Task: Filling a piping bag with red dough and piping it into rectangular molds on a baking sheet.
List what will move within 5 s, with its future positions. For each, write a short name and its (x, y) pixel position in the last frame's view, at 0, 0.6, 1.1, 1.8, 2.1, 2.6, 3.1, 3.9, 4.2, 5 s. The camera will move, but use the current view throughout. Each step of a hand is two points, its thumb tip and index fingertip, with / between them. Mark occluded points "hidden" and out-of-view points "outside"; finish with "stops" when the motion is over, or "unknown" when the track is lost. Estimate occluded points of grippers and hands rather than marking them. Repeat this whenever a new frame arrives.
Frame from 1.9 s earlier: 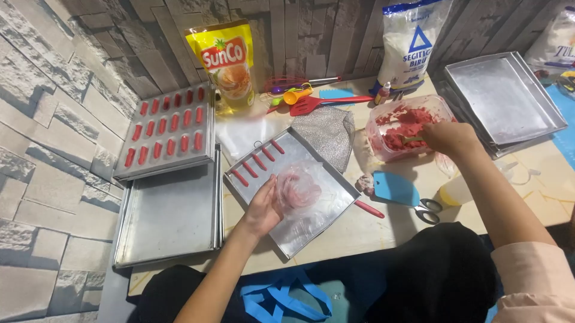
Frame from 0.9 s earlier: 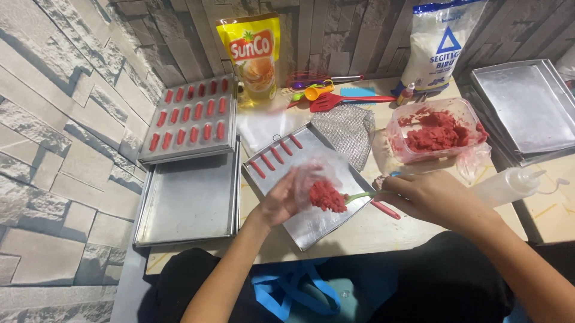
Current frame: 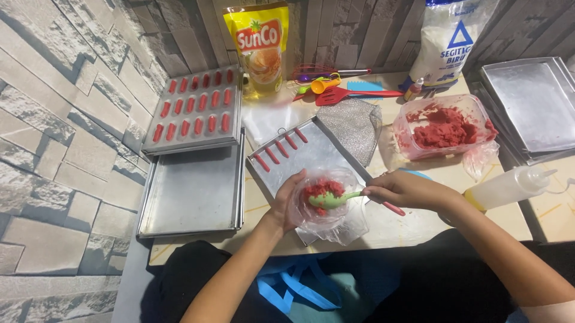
clear plastic piping bag: (327, 203) (328, 207) (324, 214) (317, 207) (315, 201) (316, 204) (314, 203) (331, 197) (354, 142) (379, 134)
green plastic spoon: (340, 198) (342, 200) (349, 207) (490, 122) (458, 131) (448, 129) (439, 133) (440, 133) (440, 133) (427, 134)
left hand: (305, 172)/(331, 175) (307, 180)/(325, 183) (309, 187)/(325, 192) (309, 179)/(322, 184) (304, 177)/(320, 178) (303, 177)/(319, 182) (302, 177)/(318, 181) (340, 186)/(342, 181) (391, 162)/(379, 148) (409, 153)/(397, 133)
right hand: (363, 189)/(378, 204) (369, 190)/(370, 197) (375, 194)/(380, 203) (517, 130)/(530, 137) (480, 123)/(484, 131) (454, 119)/(457, 117) (450, 124)/(452, 122) (449, 140)/(448, 144) (452, 142)/(448, 141) (441, 143)/(435, 144)

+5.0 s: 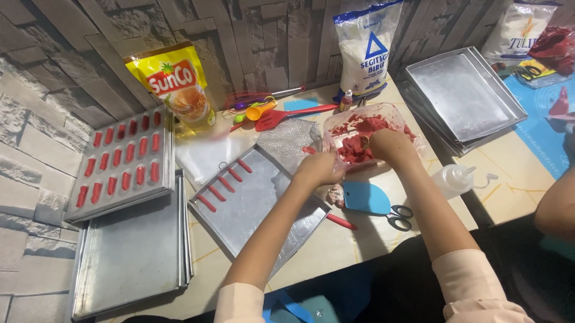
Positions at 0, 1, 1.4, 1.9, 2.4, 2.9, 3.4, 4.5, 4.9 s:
clear plastic piping bag: (314, 154) (319, 151) (322, 166) (236, 193) (240, 201) (240, 198) (230, 194) (213, 203) (202, 193)
green plastic spoon: (366, 142) (355, 145) (380, 137) (339, 133) (199, 229) (199, 209) (202, 203) (211, 202) (293, 151)
clear plastic tub of red dough: (370, 137) (376, 135) (394, 132) (388, 129) stops
left hand: (345, 170)/(334, 149) (350, 166)/(337, 144) (327, 164)/(329, 155) (215, 177)/(234, 172) (205, 180)/(234, 171) (202, 179)/(227, 169) (193, 180)/(215, 169) (189, 184)/(210, 176) (174, 186)/(194, 172)
right hand: (378, 149)/(375, 150) (361, 147)/(362, 150) (386, 139)/(384, 140) (366, 138)/(358, 133) (281, 206)/(263, 189) (290, 196)/(259, 182) (294, 201)/(257, 185) (311, 198)/(262, 184) (347, 164)/(339, 158)

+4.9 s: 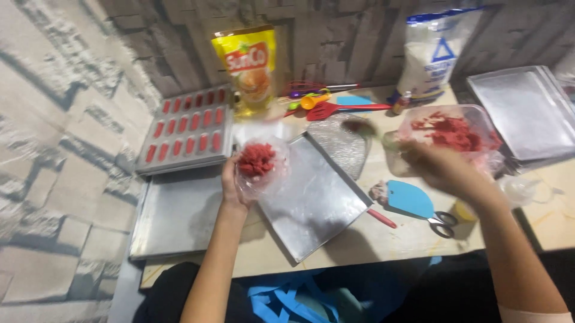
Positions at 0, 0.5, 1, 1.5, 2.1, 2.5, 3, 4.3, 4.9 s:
clear plastic piping bag: (261, 167) (309, 195) (313, 198) (317, 198) (319, 203) (318, 204) (316, 205) (323, 208) (399, 175)
green plastic spoon: (373, 133) (459, 133) (459, 148) (459, 148) (467, 135) (489, 114) (475, 120) (456, 139) (464, 133)
left hand: (240, 155)/(257, 147) (290, 174)/(309, 175) (283, 168)/(312, 169) (291, 172)/(310, 172) (293, 178)/(312, 181) (294, 180)/(312, 181) (293, 181)/(307, 182) (299, 180)/(317, 182) (382, 147)/(393, 156)
right hand: (408, 159)/(399, 153) (474, 136)/(476, 140) (348, 193)/(336, 167) (418, 134)/(418, 127) (470, 144)/(470, 145) (474, 117)/(498, 127) (469, 123)/(468, 125) (453, 146)/(453, 152) (447, 144)/(446, 147)

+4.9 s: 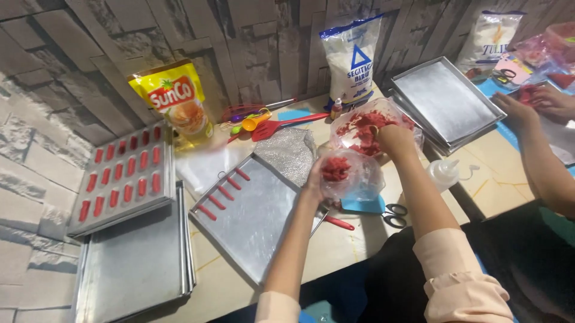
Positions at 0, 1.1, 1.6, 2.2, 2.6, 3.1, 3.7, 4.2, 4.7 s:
clear plastic piping bag: (346, 175) (352, 160) (314, 181) (249, 199) (241, 197) (220, 192) (211, 191) (213, 190) (208, 193)
green plastic spoon: (375, 132) (369, 128) (376, 122) (252, 190) (237, 181) (221, 182) (228, 177) (232, 177) (341, 133)
left hand: (325, 153)/(338, 158) (336, 130)/(344, 144) (296, 158)/(313, 164) (214, 184)/(233, 178) (202, 182)/(229, 174) (177, 182)/(208, 167) (165, 184)/(198, 163) (167, 184)/(195, 163) (162, 185)/(206, 167)
right hand: (383, 138)/(383, 140) (379, 141)/(378, 144) (386, 131)/(385, 133) (293, 190)/(277, 180) (296, 193)/(265, 178) (290, 202)/(251, 183) (292, 202)/(253, 186) (297, 205)/(257, 183) (356, 135)/(370, 161)

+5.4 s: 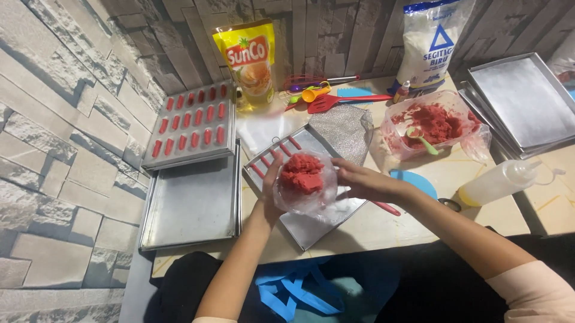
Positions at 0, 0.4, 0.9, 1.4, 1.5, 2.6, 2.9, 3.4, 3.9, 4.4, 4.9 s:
clear plastic piping bag: (306, 181) (329, 181) (334, 170) (328, 168) (322, 169) (359, 169) (375, 125) (329, 169) (345, 177) (357, 157) (347, 161)
left hand: (281, 151)/(314, 155) (311, 161)/(317, 160) (308, 166)/(302, 166) (301, 143)/(305, 143) (301, 134)/(306, 135) (288, 161)/(286, 157) (257, 194)/(262, 193) (330, 201)/(328, 190) (333, 218)/(325, 240) (331, 218)/(336, 226) (279, 201)/(288, 193)
right hand: (337, 170)/(320, 162) (347, 162)/(344, 164) (361, 144)/(358, 144) (362, 152)/(357, 146) (363, 149)/(357, 142) (359, 145)/(345, 134) (415, 95)/(409, 91) (333, 141)/(330, 138) (338, 149)/(336, 147) (373, 104)/(373, 100) (344, 130)/(345, 128)

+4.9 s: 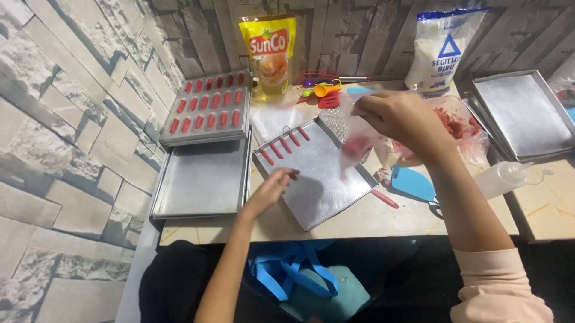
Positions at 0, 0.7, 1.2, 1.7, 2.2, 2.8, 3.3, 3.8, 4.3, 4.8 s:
clear plastic piping bag: (357, 142) (346, 177) (336, 172) (342, 160) (326, 177) (305, 184) (300, 190) (300, 187) stops
left hand: (289, 177)/(297, 172) (337, 150)/(341, 154) (329, 142)/(331, 153) (302, 163)/(309, 171) (332, 176)/(331, 171) (294, 191)/(300, 178) (304, 186)/(307, 199) (302, 188)/(289, 200) (301, 195)/(287, 205) (301, 189)/(287, 202)
right hand: (356, 113)/(358, 111) (345, 184)/(338, 170) (339, 161)/(340, 156) (344, 123)/(338, 117) (327, 223)/(317, 219) (307, 167)/(308, 154) (291, 178)/(295, 164) (289, 174)/(291, 166) (285, 166)/(285, 175) (285, 161)/(284, 174)

